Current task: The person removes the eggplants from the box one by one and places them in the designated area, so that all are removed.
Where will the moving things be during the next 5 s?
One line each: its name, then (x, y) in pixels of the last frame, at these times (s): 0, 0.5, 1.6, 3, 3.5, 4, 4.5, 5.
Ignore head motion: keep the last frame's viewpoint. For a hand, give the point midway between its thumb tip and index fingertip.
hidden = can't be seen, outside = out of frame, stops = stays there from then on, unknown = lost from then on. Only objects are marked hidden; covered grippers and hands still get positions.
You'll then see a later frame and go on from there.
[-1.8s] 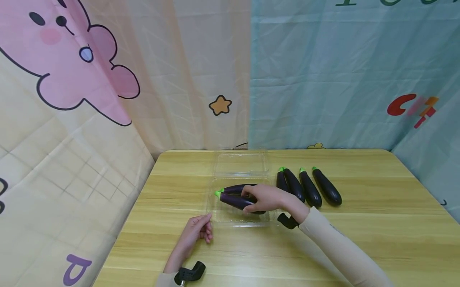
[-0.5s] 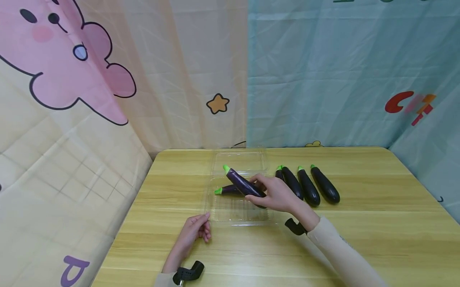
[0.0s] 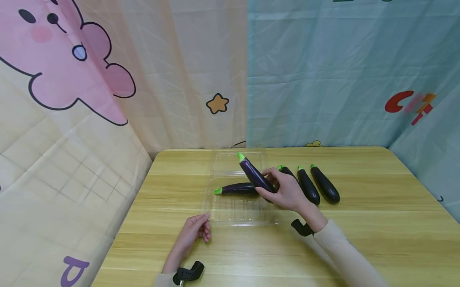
purple eggplant with green stem: (258, 179) (274, 175) (325, 165) (337, 181) (335, 183) stops
right hand: (259, 184) (274, 179) (325, 168) (338, 181) (336, 183) (334, 184) (337, 182) (333, 175)

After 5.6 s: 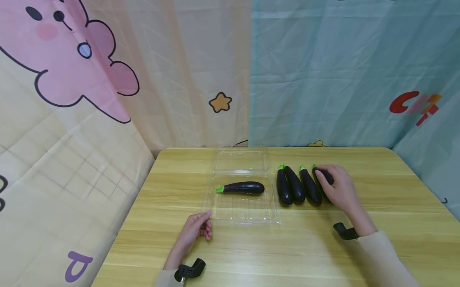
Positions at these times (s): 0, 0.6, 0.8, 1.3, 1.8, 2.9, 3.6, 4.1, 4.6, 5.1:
purple eggplant with green stem: (242, 187) (242, 187) (242, 187) (242, 187) (242, 188) (242, 192) (242, 192) (241, 188) (243, 179) (250, 172)
right hand: (317, 170) (284, 175) (269, 176) (244, 186) (240, 189) (241, 193) (240, 193) (241, 190) (243, 181) (249, 174)

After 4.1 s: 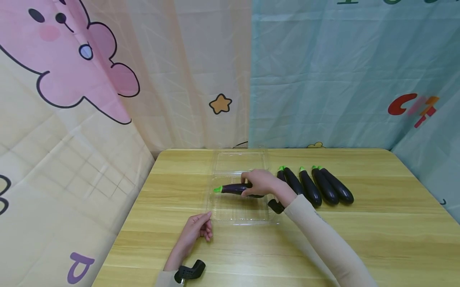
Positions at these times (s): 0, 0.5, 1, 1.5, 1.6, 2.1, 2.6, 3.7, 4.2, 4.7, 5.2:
purple eggplant with green stem: (241, 189) (243, 180) (250, 173) (265, 168) (269, 167) (290, 163) (319, 161) (350, 177) (347, 180) (345, 183) (345, 184)
right hand: (241, 191) (243, 182) (249, 175) (264, 170) (268, 168) (290, 164) (320, 163) (353, 176) (351, 180) (349, 183) (349, 184)

